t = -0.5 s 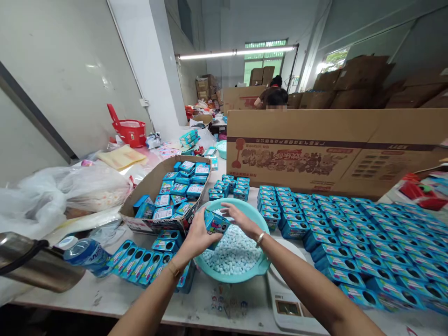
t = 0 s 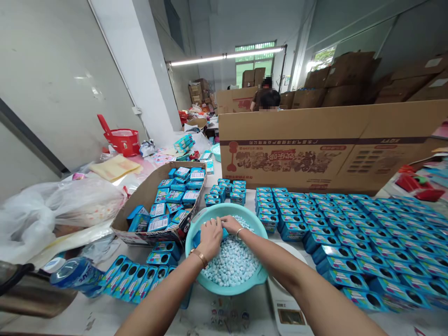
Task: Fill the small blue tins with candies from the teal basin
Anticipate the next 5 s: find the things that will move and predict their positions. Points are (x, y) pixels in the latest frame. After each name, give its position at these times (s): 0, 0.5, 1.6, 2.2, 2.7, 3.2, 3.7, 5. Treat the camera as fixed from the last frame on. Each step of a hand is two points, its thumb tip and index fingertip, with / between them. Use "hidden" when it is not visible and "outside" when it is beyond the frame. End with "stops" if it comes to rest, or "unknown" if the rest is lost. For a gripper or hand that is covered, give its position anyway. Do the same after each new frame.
pair of small blue tins: (209, 234) (224, 231) (222, 231) (214, 244) (221, 238) (223, 230) (227, 233) (217, 233)
left hand: (215, 241)/(218, 221) (225, 243)/(217, 219) (220, 243)/(215, 221) (212, 260)/(220, 237) (220, 250)/(218, 229) (224, 243)/(217, 221) (229, 241)/(219, 221) (225, 243)/(216, 222)

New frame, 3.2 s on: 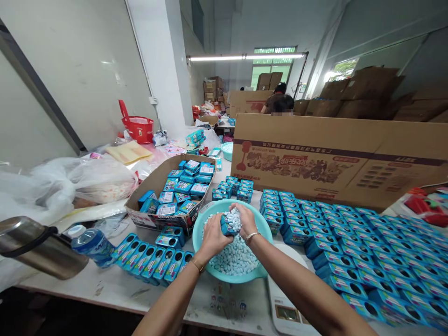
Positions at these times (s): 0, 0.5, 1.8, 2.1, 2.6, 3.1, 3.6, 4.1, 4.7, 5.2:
pair of small blue tins: (230, 224) (233, 227) (224, 226) (227, 229) (216, 243) (218, 240) (231, 236) (229, 234) (233, 231) (225, 234)
left hand: (229, 236)/(224, 215) (234, 235)/(227, 215) (231, 236)/(224, 216) (233, 239)/(222, 217) (226, 253)/(214, 227) (225, 253)/(216, 226) (235, 247)/(226, 224) (235, 246)/(225, 222) (240, 243)/(228, 220) (232, 251)/(214, 224)
right hand: (235, 203)/(232, 206) (236, 201)/(234, 206) (234, 204)/(228, 209) (239, 204)/(229, 208) (234, 224)/(230, 219) (233, 247)/(234, 251) (246, 208)/(246, 208) (246, 207)/(245, 209) (242, 208)/(232, 205) (241, 241)/(235, 214)

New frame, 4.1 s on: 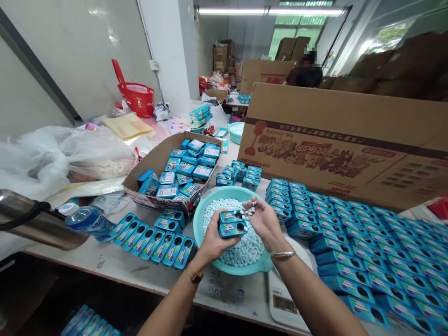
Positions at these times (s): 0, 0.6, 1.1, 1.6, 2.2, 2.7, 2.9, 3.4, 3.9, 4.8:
pair of small blue tins: (232, 224) (237, 221) (229, 226) (77, 264) (105, 232) stops
pair of small blue tins: (148, 182) (148, 182) (148, 182) (148, 182) (148, 182) (145, 190) (144, 193) (150, 159) (216, 229) (241, 256)
left hand: (238, 238)/(228, 212) (244, 236)/(232, 210) (236, 248)/(217, 215) (98, 257)/(64, 266) (110, 239)/(80, 236) unknown
right hand: (254, 197)/(252, 199) (250, 200)/(238, 194) (247, 237)/(242, 205) (233, 231)/(231, 221) (234, 226)/(232, 219) (233, 221)/(229, 216) (239, 223)/(234, 217) (246, 218)/(241, 210) (242, 271)/(249, 224) (268, 294)/(262, 237)

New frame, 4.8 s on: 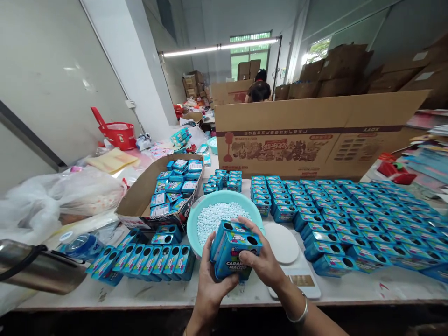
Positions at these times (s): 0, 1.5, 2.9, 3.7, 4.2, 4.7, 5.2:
pair of small blue tins: (234, 250) (206, 222) (223, 220) (222, 217) (214, 226) (220, 221) (218, 215)
left hand: (230, 273)/(214, 237) (211, 225)/(211, 213) (221, 230)/(214, 210) (221, 229)/(211, 209) (208, 233)/(212, 217) (217, 230)/(215, 212) (222, 226)/(210, 208)
right hand: (242, 257)/(238, 221) (220, 202)/(220, 207) (229, 188)/(220, 202) (227, 192)/(220, 200) (229, 208)/(231, 206) (224, 200)/(224, 203) (224, 188)/(219, 196)

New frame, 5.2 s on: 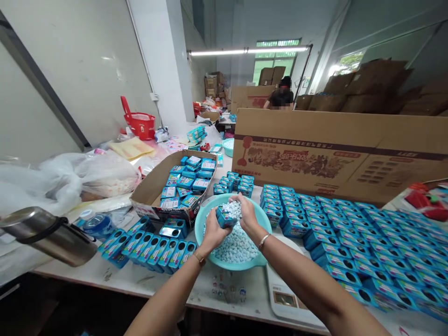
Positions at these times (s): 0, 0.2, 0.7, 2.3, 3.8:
pair of small blue tins: (226, 217) (225, 215) (227, 215) (221, 229) (156, 304)
left hand: (230, 229)/(220, 208) (229, 228)/(219, 207) (228, 229)/(221, 208) (229, 241)/(220, 216) (162, 315)/(148, 280)
right hand: (238, 191)/(232, 198) (238, 193)/(232, 199) (241, 195)/(231, 201) (231, 244)/(230, 240) (231, 248)/(230, 238)

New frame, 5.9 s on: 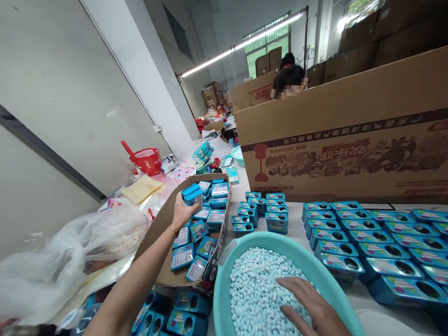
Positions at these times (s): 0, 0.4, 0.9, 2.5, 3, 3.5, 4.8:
pair of small blue tins: (193, 195) (204, 293) outside (272, 299) (264, 290) (271, 297) (269, 302)
left hand: (199, 202)/(191, 192) (173, 288)/(203, 275) outside (278, 330)/(262, 275) (277, 317)/(256, 272) (279, 318)/(259, 273) (268, 331)/(264, 283)
right hand: (283, 306)/(272, 283) outside/(274, 286) unknown

